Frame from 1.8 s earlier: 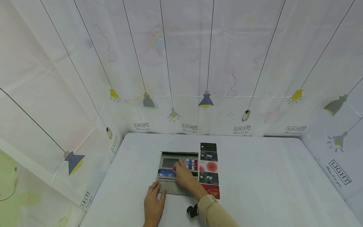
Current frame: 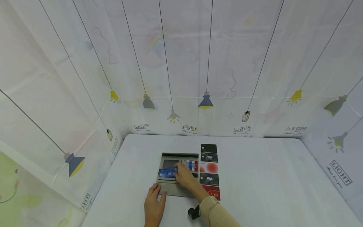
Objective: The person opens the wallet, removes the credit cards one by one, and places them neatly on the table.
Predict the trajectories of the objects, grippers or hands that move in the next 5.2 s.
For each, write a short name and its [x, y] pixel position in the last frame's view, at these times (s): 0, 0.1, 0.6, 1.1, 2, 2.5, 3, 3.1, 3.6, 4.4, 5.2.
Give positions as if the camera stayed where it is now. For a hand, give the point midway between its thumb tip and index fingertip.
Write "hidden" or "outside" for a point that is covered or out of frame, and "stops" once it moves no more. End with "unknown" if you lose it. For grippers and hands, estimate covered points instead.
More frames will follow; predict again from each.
blue VIP card: [168, 173] [168, 173] [169, 171] [168, 172] [177, 159] [188, 150] [200, 145] [204, 144] [221, 144] [228, 149] [225, 149]
right hand: [178, 169] [178, 169] [180, 168] [179, 169] [187, 157] [199, 150] [212, 146] [215, 145] [231, 145] [239, 149] [236, 151]

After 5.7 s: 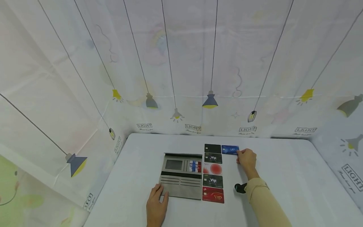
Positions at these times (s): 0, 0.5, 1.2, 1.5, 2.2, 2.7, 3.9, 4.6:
right hand: [241, 152] [241, 151] [241, 148] [237, 147] [222, 151] [211, 154] [196, 165] [195, 168]

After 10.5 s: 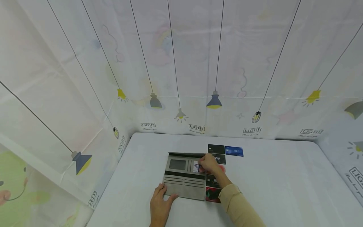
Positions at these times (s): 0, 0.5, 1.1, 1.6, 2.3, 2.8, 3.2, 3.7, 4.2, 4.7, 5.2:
white patterned card: [196, 166] [196, 166] [196, 166] [197, 166] [200, 166] [201, 167] [202, 166] [207, 164] [223, 160] [235, 160] [237, 162]
right hand: [202, 162] [201, 160] [200, 161] [202, 161] [208, 161] [212, 162] [214, 162] [219, 160] [236, 156] [247, 155] [249, 157]

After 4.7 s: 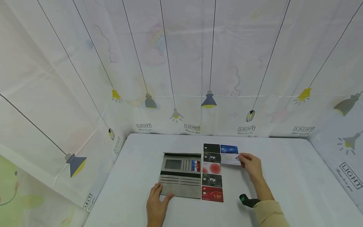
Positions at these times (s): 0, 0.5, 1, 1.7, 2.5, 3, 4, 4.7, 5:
right hand: [242, 154] [244, 155] [242, 154] [242, 154] [242, 155] [243, 152] [228, 151] [217, 153] [212, 153]

